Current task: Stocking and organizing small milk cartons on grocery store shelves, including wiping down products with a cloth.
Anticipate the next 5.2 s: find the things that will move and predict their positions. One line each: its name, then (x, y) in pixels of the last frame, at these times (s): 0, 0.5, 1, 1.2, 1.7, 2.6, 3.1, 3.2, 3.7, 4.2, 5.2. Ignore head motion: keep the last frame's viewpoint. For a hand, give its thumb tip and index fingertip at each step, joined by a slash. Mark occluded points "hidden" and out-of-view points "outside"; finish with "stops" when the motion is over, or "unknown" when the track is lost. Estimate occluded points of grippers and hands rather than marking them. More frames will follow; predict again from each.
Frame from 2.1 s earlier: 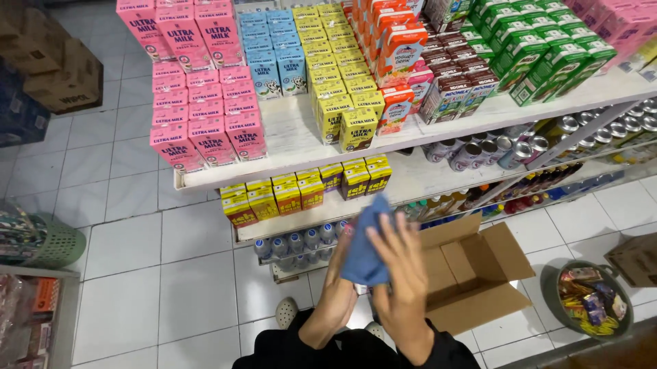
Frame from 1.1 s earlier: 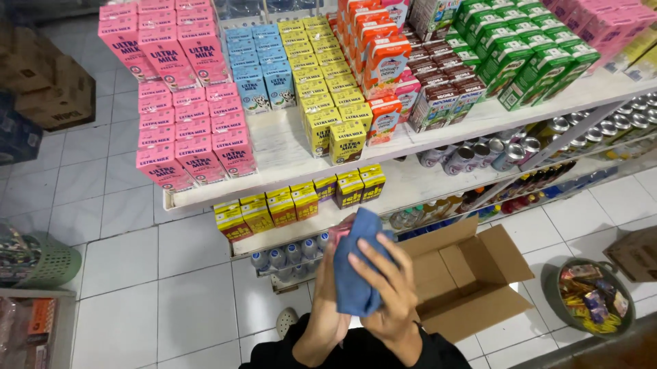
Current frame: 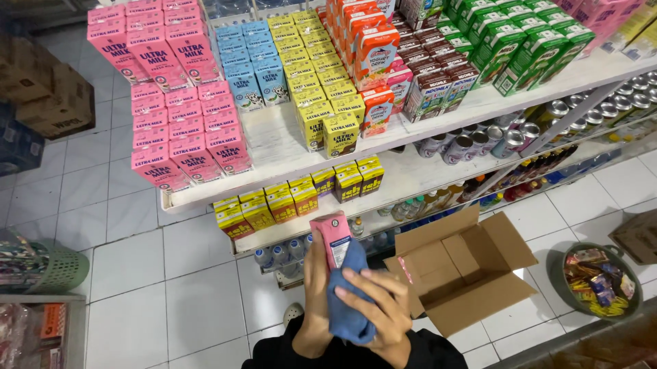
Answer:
pink Ultra Milk carton: (335, 246) (330, 244) (318, 270) (350, 271) (335, 256) (323, 267) (338, 261) (339, 267) (324, 258) (361, 310) (367, 261)
blue cloth: (351, 295) (349, 278) (416, 298) (412, 256) (349, 308) (391, 311) (358, 305) (360, 318) (349, 291) (405, 306) (478, 281)
left hand: (315, 248)/(331, 232) (312, 244)/(340, 231) (300, 261)/(324, 230) (321, 256)/(351, 241) (305, 250)/(341, 229) (284, 250)/(330, 219) (320, 256)/(347, 246) (316, 249)/(352, 251) (303, 253)/(354, 248) (374, 336)/(371, 293) (350, 249)/(352, 228)
right hand: (338, 315)/(344, 286) (329, 291)/(340, 265) (435, 303)/(420, 289) (398, 269)/(409, 237) (340, 322)/(341, 300) (402, 341)/(396, 315) (336, 323)/(346, 302) (344, 333)/(355, 310) (331, 309)/(337, 278) (424, 337)/(408, 290) (518, 287)/(488, 260)

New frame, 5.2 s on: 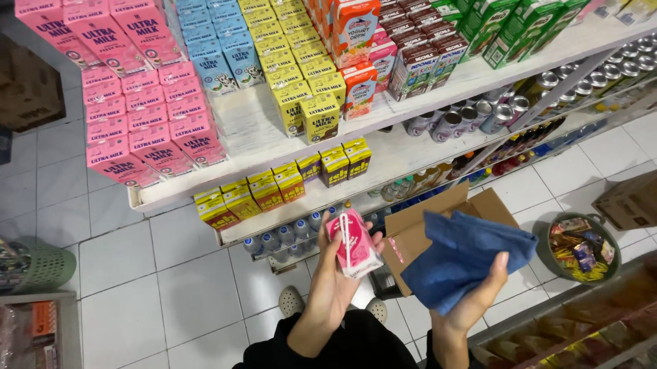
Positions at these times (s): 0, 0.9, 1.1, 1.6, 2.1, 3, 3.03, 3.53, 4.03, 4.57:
pink Ultra Milk carton: (353, 244) (367, 270) (314, 262) (290, 275) (285, 277) (64, 231) (46, 222) (22, 68) (43, 67) (53, 68)
blue cloth: (467, 258) (426, 279) (438, 262) (416, 275) (425, 277) hidden hidden hidden hidden hidden
left hand: (335, 233)/(336, 211) (358, 262)/(366, 256) (312, 256)/(302, 243) (287, 267)/(271, 259) (277, 273)/(252, 261) (54, 259)/outside (38, 247)/outside (24, 75)/outside (56, 80)/outside (65, 80)/(7, 41)
right hand: (507, 263)/(477, 237) (470, 265)/(439, 253) (449, 249)/(442, 248) (424, 293)/(414, 281) (425, 283)/(425, 273) (117, 253)/(108, 204) (102, 242)/(88, 191) (61, 71)/(11, 25) (67, 76)/(18, 24) (66, 72)/(16, 22)

